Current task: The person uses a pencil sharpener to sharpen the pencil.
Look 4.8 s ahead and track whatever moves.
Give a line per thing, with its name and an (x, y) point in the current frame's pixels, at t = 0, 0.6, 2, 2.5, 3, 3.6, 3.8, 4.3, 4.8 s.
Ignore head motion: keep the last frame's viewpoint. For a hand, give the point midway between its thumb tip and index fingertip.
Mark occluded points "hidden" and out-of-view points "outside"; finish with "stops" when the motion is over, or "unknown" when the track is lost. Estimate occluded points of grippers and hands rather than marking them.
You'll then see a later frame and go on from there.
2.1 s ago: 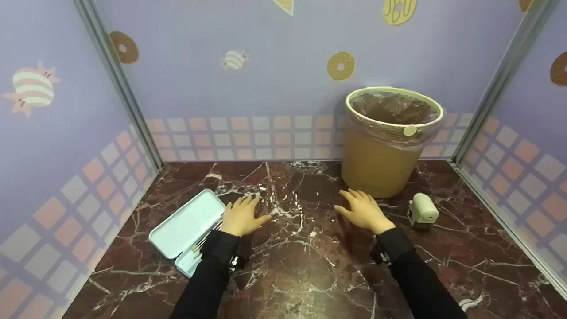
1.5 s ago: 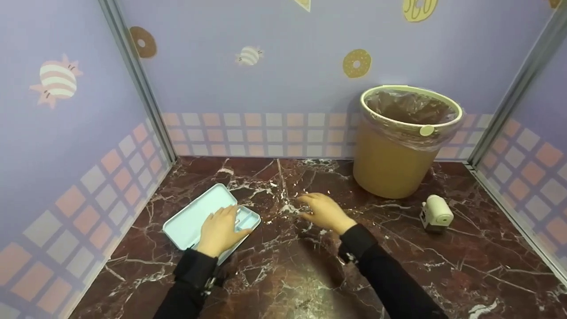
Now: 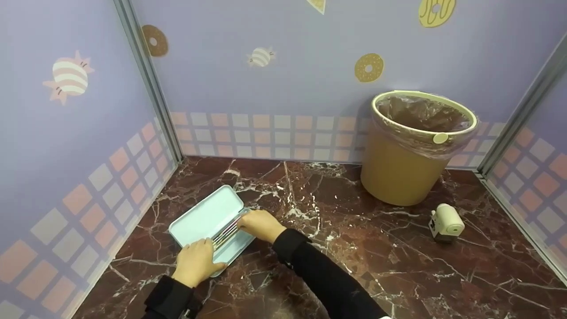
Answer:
yellow wooden pencil: hidden hidden (222, 236) (222, 235) (225, 233) (242, 219) (252, 216) (280, 207) (306, 215)
left hand: (215, 255) (215, 254) (215, 252) (217, 252) (216, 254) (216, 254) (216, 254) (225, 250) (273, 220)
right hand: (240, 226) (238, 225) (235, 215) (234, 218) (238, 217) (258, 209) (267, 210) (290, 210) (312, 222)

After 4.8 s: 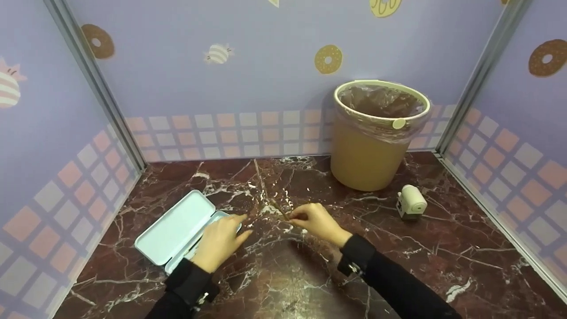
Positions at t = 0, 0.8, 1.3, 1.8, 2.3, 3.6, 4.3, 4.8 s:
yellow wooden pencil: (279, 211) (314, 214) (316, 216) (316, 216) (309, 211) (300, 226) (299, 228) (303, 230)
cream hand-crank pencil sharpener: (411, 202) (411, 202) (411, 202) (411, 202) (411, 202) (411, 203) (410, 206) (380, 214)
left hand: (246, 221) (308, 211) (313, 216) (313, 216) (303, 213) (290, 226) stops
right hand: (286, 217) (309, 224) (310, 226) (311, 226) (335, 214) (407, 197) (408, 200) (378, 208)

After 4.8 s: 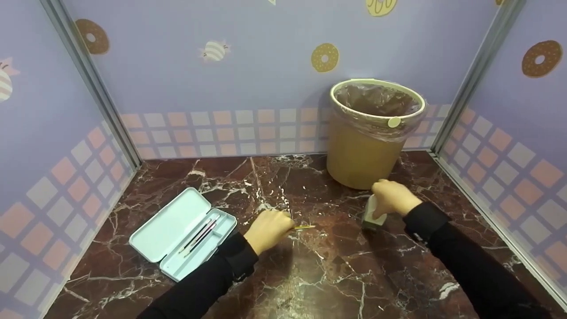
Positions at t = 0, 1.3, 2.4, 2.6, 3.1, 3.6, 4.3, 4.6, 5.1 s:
cream hand-crank pencil sharpener: (375, 212) (344, 224) (330, 232) (328, 233) (326, 236) (324, 237) (324, 237) (320, 237) (319, 237)
left hand: (286, 226) (286, 231) (287, 230) (285, 230) (284, 231) (289, 231) (293, 229) (300, 231) (299, 230)
right hand: (373, 206) (345, 210) (338, 227) (336, 228) (333, 231) (330, 232) (330, 232) (326, 233) (325, 234)

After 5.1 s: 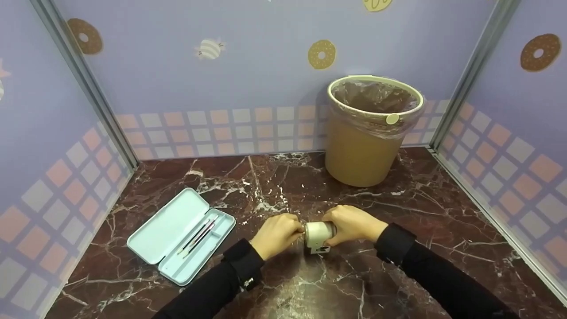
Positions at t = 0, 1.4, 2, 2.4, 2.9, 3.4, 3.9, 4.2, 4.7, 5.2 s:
left hand: (298, 229) (313, 236) (308, 234) stops
right hand: (324, 232) (320, 232) (321, 231) (327, 236) (326, 239) (326, 242) (332, 239) (332, 232) (329, 221) (327, 209)

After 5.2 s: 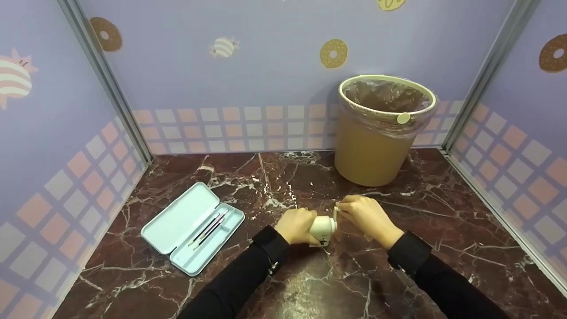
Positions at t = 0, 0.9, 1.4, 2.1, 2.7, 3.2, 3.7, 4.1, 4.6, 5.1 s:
right hand: (335, 207) (332, 206) (332, 210) (334, 223) (332, 235) (333, 240) (335, 243) (337, 245) (339, 241) (339, 226)

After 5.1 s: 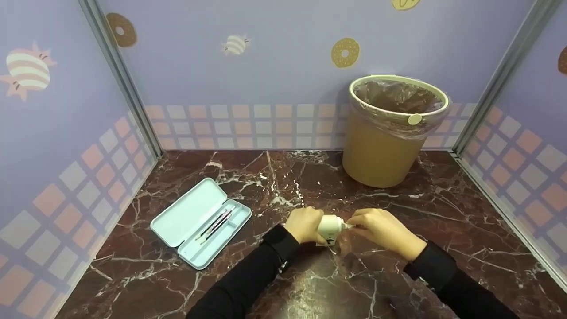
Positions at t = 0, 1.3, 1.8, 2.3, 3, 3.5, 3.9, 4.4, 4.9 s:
right hand: (345, 225) (342, 207) (341, 213) (341, 220) (340, 235) (341, 239) (343, 243) (345, 246) (347, 241)

